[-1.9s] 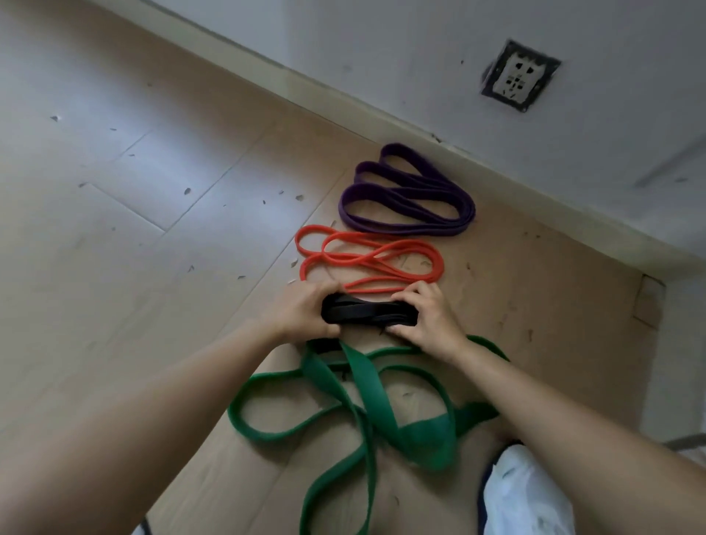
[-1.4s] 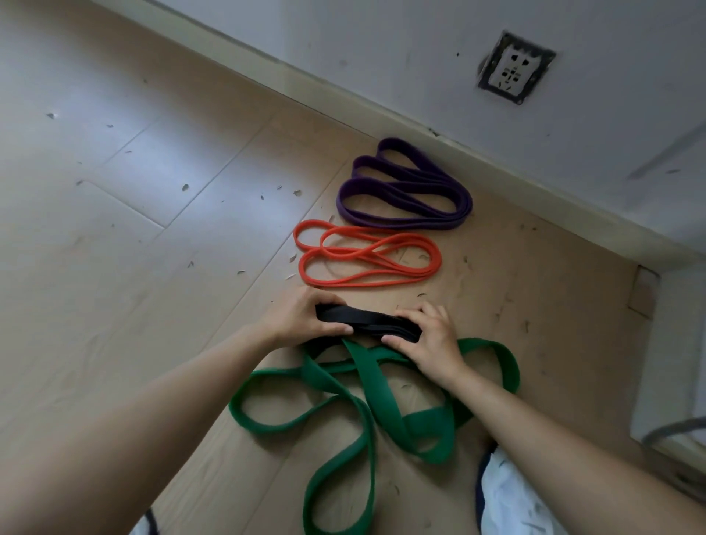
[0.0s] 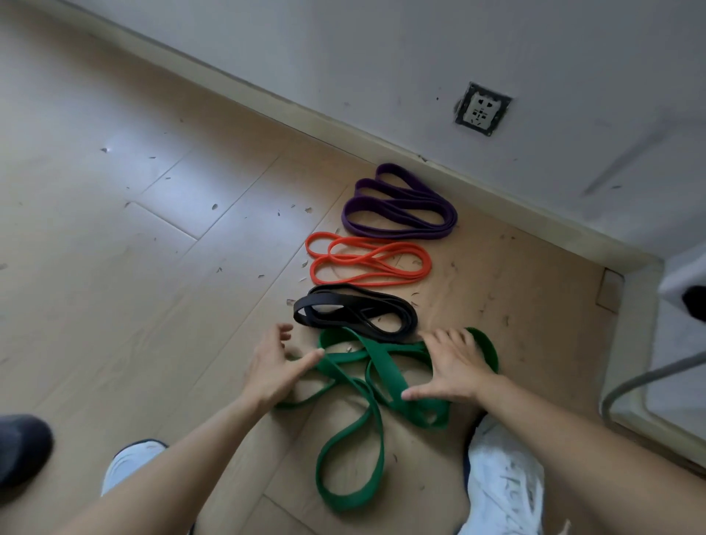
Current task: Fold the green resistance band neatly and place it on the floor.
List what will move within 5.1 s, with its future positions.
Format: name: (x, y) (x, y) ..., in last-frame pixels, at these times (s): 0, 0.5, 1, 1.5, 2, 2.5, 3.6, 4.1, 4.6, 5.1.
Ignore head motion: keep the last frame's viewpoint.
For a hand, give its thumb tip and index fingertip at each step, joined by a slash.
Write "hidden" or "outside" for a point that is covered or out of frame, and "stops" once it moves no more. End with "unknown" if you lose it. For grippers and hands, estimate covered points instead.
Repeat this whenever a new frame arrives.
green resistance band: (381, 386) (354, 462) (361, 466) (352, 477) outside hidden (337, 390) (411, 377) (484, 366) hidden
left hand: (322, 350)/(293, 330) (269, 461)/(271, 455) (338, 451)/(339, 401) (308, 449)/(298, 453) unknown
right hand: (401, 394)/(422, 335) (419, 487)/(415, 471) (404, 458)/(400, 403) (392, 515)/(401, 492) outside/(386, 446) unknown

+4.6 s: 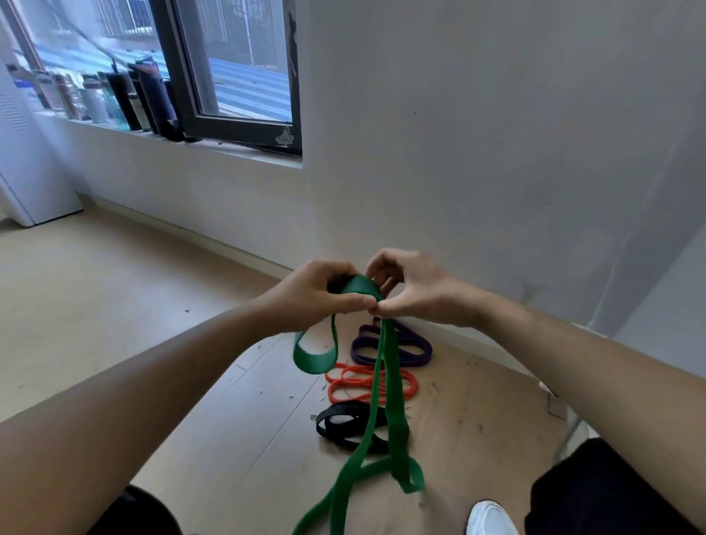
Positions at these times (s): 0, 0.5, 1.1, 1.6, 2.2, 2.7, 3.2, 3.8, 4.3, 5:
green resistance band: (390, 353) (377, 292) (362, 257) (357, 285) (373, 272) (354, 255) (356, 285) (371, 288) (365, 262) (324, 340)
left hand: (374, 301)/(367, 296) (328, 217)/(331, 221) (301, 294)/(308, 292) (367, 295)/(365, 283) (345, 233)/(344, 234) (323, 258)/(312, 265) (341, 309)/(351, 270) (338, 261)/(349, 235) (307, 247)/(312, 222) (385, 282)/(359, 274)
right hand: (369, 310)/(365, 281) (359, 324)/(370, 322) (389, 288)/(381, 281) (359, 318)/(355, 300) (359, 312)/(358, 302) (382, 269)/(368, 266) (382, 293)/(369, 294) (356, 324)/(346, 294) (358, 303)/(377, 294) (351, 308)/(352, 281)

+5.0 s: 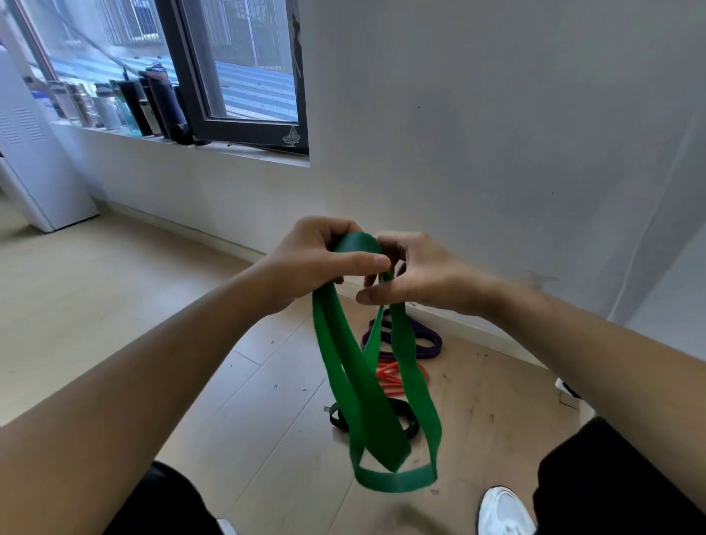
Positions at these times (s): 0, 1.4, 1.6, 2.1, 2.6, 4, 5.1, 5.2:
green resistance band: (336, 325) (373, 331) (371, 253) (395, 291) (368, 274) (329, 334) (367, 280) (362, 288)
left hand: (392, 269)/(368, 263) (369, 256)/(360, 252) (345, 246)/(338, 248) (374, 281)/(366, 272) (347, 221)/(342, 227) (344, 251)/(337, 257) (357, 268)/(347, 268) (353, 263)/(342, 265)
right hand: (361, 295)/(361, 271) (361, 315)/(365, 310) (371, 282)/(364, 270) (367, 268)/(364, 256) (384, 356)/(379, 347) (339, 292)/(338, 281) (360, 304)/(354, 281) (359, 321)/(355, 305)

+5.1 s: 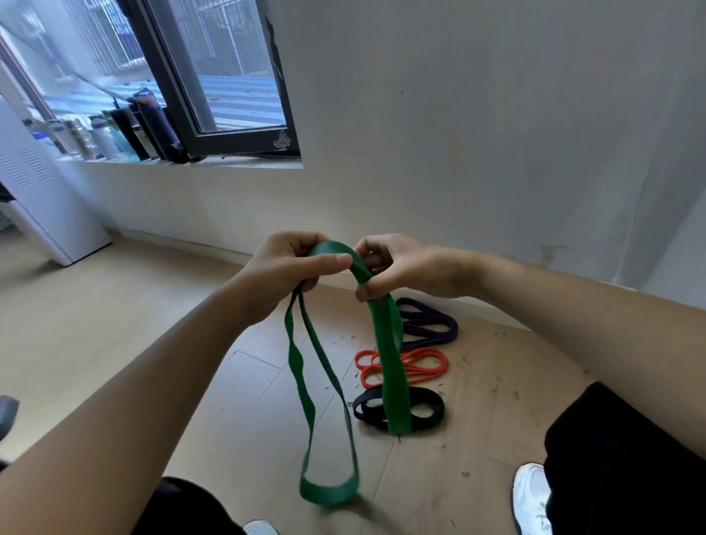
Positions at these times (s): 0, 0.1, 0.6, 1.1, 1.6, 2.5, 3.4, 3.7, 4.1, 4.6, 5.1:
green resistance band: (364, 276) (360, 283) (343, 281) (332, 283) (315, 279) (322, 271) (342, 257) (356, 310) (367, 315) (341, 279) (364, 254)
left hand: (351, 265)/(342, 266) (347, 261)/(336, 264) (355, 297)/(345, 293) (322, 234)/(312, 243) (282, 239)/(284, 258) (290, 255)/(294, 263) (327, 256)/(327, 257) (344, 261)/(342, 264) (353, 275)/(349, 275) (350, 313)/(344, 301) (354, 272)/(353, 266)
right hand: (360, 300)/(353, 277) (362, 317)/(357, 301) (365, 307)/(342, 275) (383, 314)/(366, 304) (422, 251)/(421, 256) (434, 262)/(445, 248) (408, 263)/(403, 256) (359, 286)/(347, 262) (358, 284)/(350, 277) (388, 246)/(380, 236) (420, 310)/(411, 305)

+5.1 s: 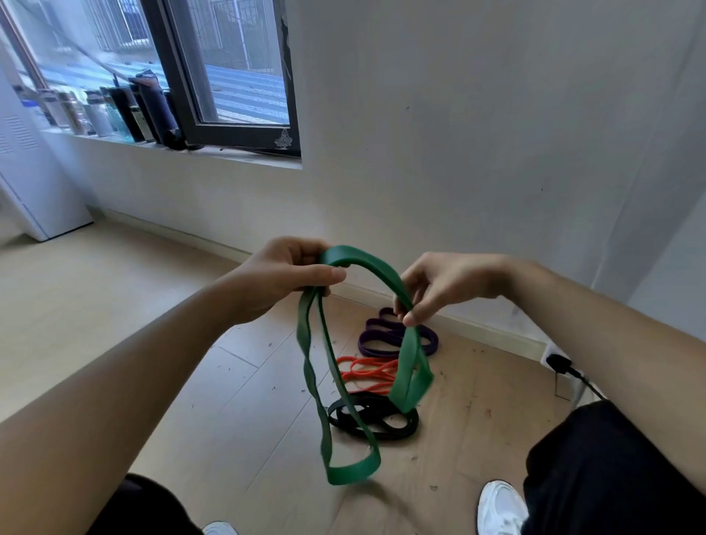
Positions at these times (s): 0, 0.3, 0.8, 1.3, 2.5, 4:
green resistance band: (359, 259) (353, 255) (338, 251) (367, 233) (372, 291) (335, 266)
left hand: (349, 275)/(347, 271) (363, 277)/(361, 267) (335, 308)/(337, 290) (356, 256)/(360, 226) (365, 247)/(356, 228) (228, 200)/(235, 207)
right hand: (407, 319)/(399, 314) (366, 275)/(358, 259) (392, 206)/(387, 194) (381, 280)/(376, 265) (349, 319)/(338, 283) (339, 294)/(332, 259)

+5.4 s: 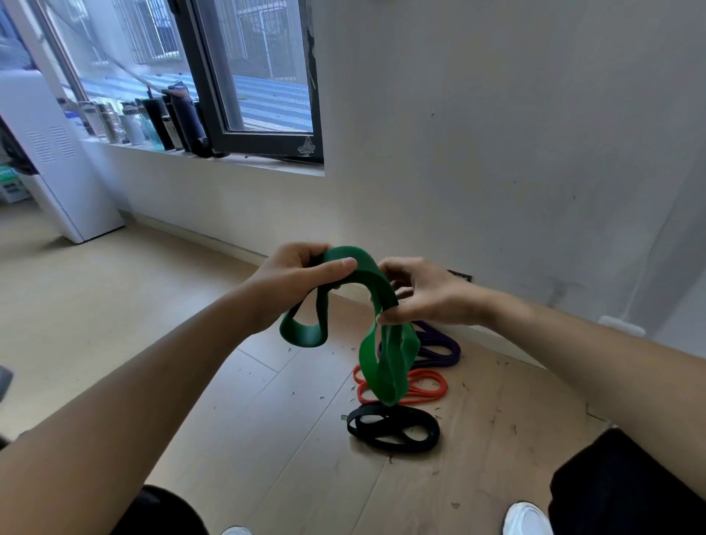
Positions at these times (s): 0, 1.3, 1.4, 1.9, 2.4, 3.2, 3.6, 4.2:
green resistance band: (370, 281) (360, 279) (365, 283) (363, 274) (344, 248) (401, 264) (422, 252) (438, 252)
left hand: (352, 267)/(355, 272) (354, 294)/(349, 280) (355, 295)/(350, 280) (360, 283)/(355, 272) (337, 264)/(335, 261) (428, 293)/(392, 230) (483, 299)/(393, 230) (423, 278)/(409, 251)
right hand: (379, 318)/(372, 292) (376, 314)/(376, 299) (378, 320)/(378, 299) (389, 309)/(382, 292) (368, 284)/(364, 263) (399, 216)/(401, 203) (428, 184)/(433, 174) (482, 201)/(488, 184)

